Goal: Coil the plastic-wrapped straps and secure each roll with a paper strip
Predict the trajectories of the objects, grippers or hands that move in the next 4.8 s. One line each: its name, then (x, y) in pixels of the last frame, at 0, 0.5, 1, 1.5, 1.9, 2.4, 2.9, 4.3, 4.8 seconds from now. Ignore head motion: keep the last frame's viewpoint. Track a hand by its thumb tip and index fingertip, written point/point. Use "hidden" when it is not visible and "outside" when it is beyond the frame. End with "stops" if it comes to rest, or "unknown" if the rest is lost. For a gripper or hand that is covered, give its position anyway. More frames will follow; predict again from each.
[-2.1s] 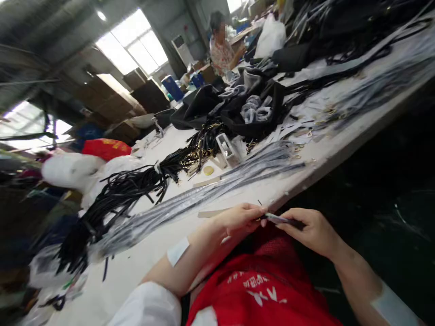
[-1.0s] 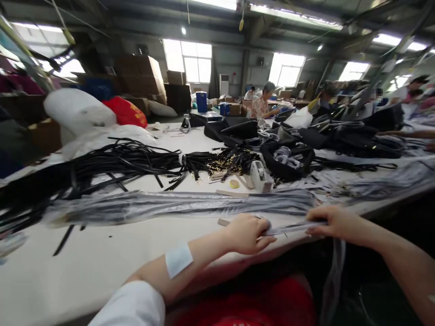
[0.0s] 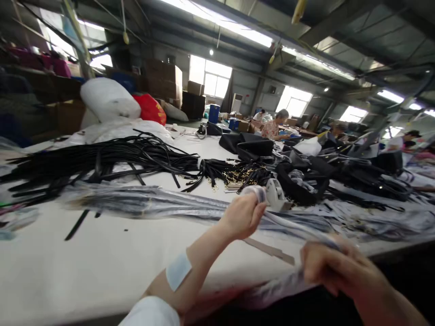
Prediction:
plastic-wrapped black strap: (282, 222) (294, 247) (277, 222) (273, 221) (301, 259) (283, 235) (290, 235) (277, 268) (287, 299)
left hand: (268, 204)/(266, 206) (300, 233)/(296, 265) (277, 204)/(284, 227) (286, 224)/(285, 228) (303, 241)/(299, 274) (276, 211)/(291, 240) (301, 249)/(297, 240) (284, 262)/(285, 262) (301, 323)/outside
right hand: (313, 251)/(299, 280) (298, 250)/(284, 257) (297, 252)/(288, 254) (278, 287)/(268, 289) (307, 254)/(297, 247) (295, 257)/(281, 253) (295, 296)/(279, 287) outside (335, 300)/(308, 325)

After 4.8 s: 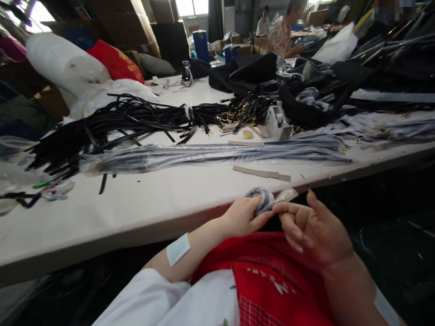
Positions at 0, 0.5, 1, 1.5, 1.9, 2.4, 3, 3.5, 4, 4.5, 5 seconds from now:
plastic-wrapped black strap: (264, 200) (256, 224) (254, 231) (254, 242) (257, 243) (251, 243) (244, 247) (244, 248) (244, 246) (245, 245) (244, 239)
white and brown paper strip: hidden hidden hidden (250, 171) (251, 172) (261, 156) (257, 240) (254, 249) (252, 241) (251, 238) (250, 235)
left hand: (275, 214)/(263, 220) (257, 199)/(261, 213) (254, 209)/(261, 212) (252, 224)/(259, 223) (256, 225)/(263, 224) (252, 225)/(257, 223) (246, 225)/(251, 225) (247, 228)/(251, 228) (248, 228)/(251, 228) (248, 227)/(252, 225) (247, 221)/(250, 219)
right hand: (308, 193)/(278, 213) (257, 220)/(252, 222) (262, 200)/(260, 204) (255, 174)/(253, 173) (258, 172)/(257, 174) (279, 164)/(277, 165) (263, 230)/(268, 236) (248, 245)/(256, 252) (261, 231)/(268, 240) (259, 226)/(266, 234) (258, 227)/(267, 237)

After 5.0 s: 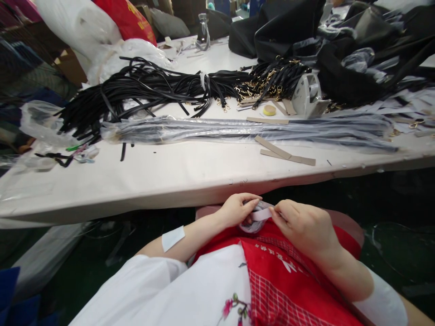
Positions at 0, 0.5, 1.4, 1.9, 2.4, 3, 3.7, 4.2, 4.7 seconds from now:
plastic-wrapped black strap: (254, 217) (256, 213) (267, 221) (270, 217) (277, 219) (273, 229) (275, 235) (279, 229) (274, 235)
white and brown paper strip: (262, 215) (259, 215) (277, 199) (278, 193) (282, 201) (302, 273) (311, 297) (276, 202) (281, 219)
left hand: (260, 202)/(262, 200) (262, 198)/(265, 196) (273, 207)/(275, 207) (275, 201)/(277, 203) (279, 213)/(274, 212) (278, 249)/(281, 254) (281, 263)/(284, 274) (278, 203)/(279, 209) (283, 216)/(275, 226)
right hand: (274, 208)/(281, 219) (268, 211)/(276, 221) (275, 189)/(267, 199) (273, 200)/(266, 201) unknown

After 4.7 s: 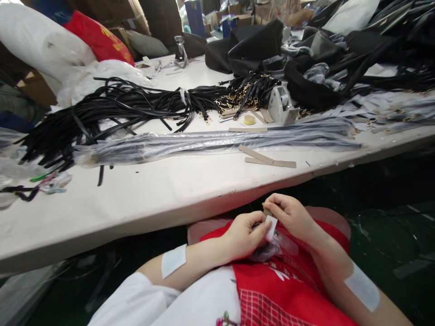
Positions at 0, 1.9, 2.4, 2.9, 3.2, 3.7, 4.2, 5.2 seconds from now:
plastic-wrapped black strap: (266, 244) (247, 194) (247, 188) (248, 181) (245, 185) (248, 180) (246, 185) (243, 195)
white and brown paper strip: (271, 226) (250, 187) (247, 184) (245, 181) (245, 178) (245, 179) (245, 183) (243, 191)
piece of clear tape: hidden hidden hidden (295, 118) (292, 123) (252, 171) (252, 179) (248, 187)
left hand: (272, 224)/(267, 235) (252, 177)/(258, 176) unknown
right hand: (265, 203)/(267, 212) (270, 168)/(265, 153) (287, 102)/(288, 101) (291, 119)/(290, 124) (291, 121)/(291, 121) (260, 175)/(258, 179) (269, 182)/(260, 186) (248, 192)/(250, 200)

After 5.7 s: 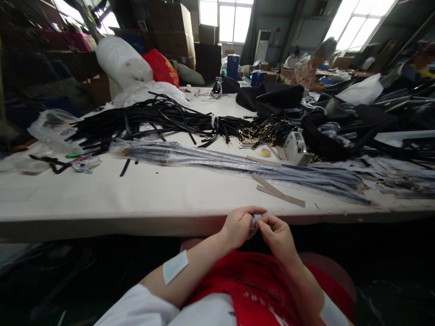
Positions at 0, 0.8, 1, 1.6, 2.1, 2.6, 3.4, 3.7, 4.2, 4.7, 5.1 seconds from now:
plastic-wrapped black strap: (254, 225) (256, 221) (257, 217) (268, 209) (268, 216) (314, 164) hidden hidden hidden hidden hidden
plastic-wrapped black strap: hidden hidden hidden hidden hidden hidden (232, 165) (236, 169) (258, 210) (253, 209) (274, 231)
white and brown paper strip: (257, 218) (258, 217) (258, 216) (267, 212) (265, 215) (324, 155) hidden hidden hidden hidden hidden
brown paper strip: (268, 185) (268, 185) (268, 185) (268, 185) (268, 185) (268, 185) (268, 185) (265, 194) (281, 197) stops
piece of clear tape: (258, 217) (264, 214) (263, 213) (277, 203) (278, 209) hidden hidden hidden hidden hidden hidden
left hand: (251, 218)/(264, 213) (250, 217)/(263, 210) (256, 207)/(263, 207) (264, 213)/(272, 204) (271, 217)/(274, 208) (247, 200)/(247, 195) (228, 168)/(231, 170) (234, 172)/(233, 175) (253, 175)/(275, 197) (236, 172)/(238, 181) (281, 254)/(281, 251)
right hand: (256, 221)/(261, 232) (270, 218)/(266, 225) (262, 219)/(261, 229) (262, 215)/(257, 219) (262, 215)/(265, 228) (317, 164)/(311, 170) (270, 209)/(269, 210) (269, 194)/(262, 198) (267, 230)/(263, 249) (325, 213)/(315, 227) (276, 218)/(270, 226)

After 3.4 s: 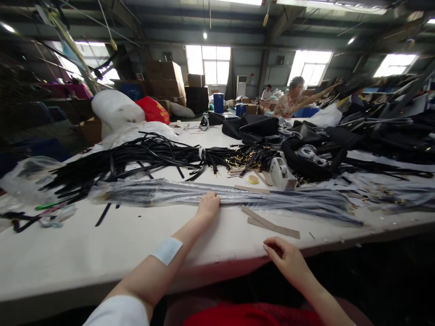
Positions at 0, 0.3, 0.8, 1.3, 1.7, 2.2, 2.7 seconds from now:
plastic-wrapped black strap: (221, 198) (224, 204) (245, 260) (240, 258) (268, 283) (267, 275) (273, 292)
brown paper strip: (257, 217) (257, 228) (270, 238) stops
left hand: (217, 203)/(220, 204) (222, 208)/(222, 211) (236, 216)/(263, 238) (219, 216)/(222, 223) (281, 316)/(281, 310) (230, 236)/(251, 282) (256, 306)/(246, 323)
right hand: (264, 248)/(264, 249) (260, 231)/(254, 235) (256, 289)/(255, 317) (319, 249)/(314, 267) (266, 268)/(262, 277) (293, 289)/(301, 297) (295, 293)/(306, 300)

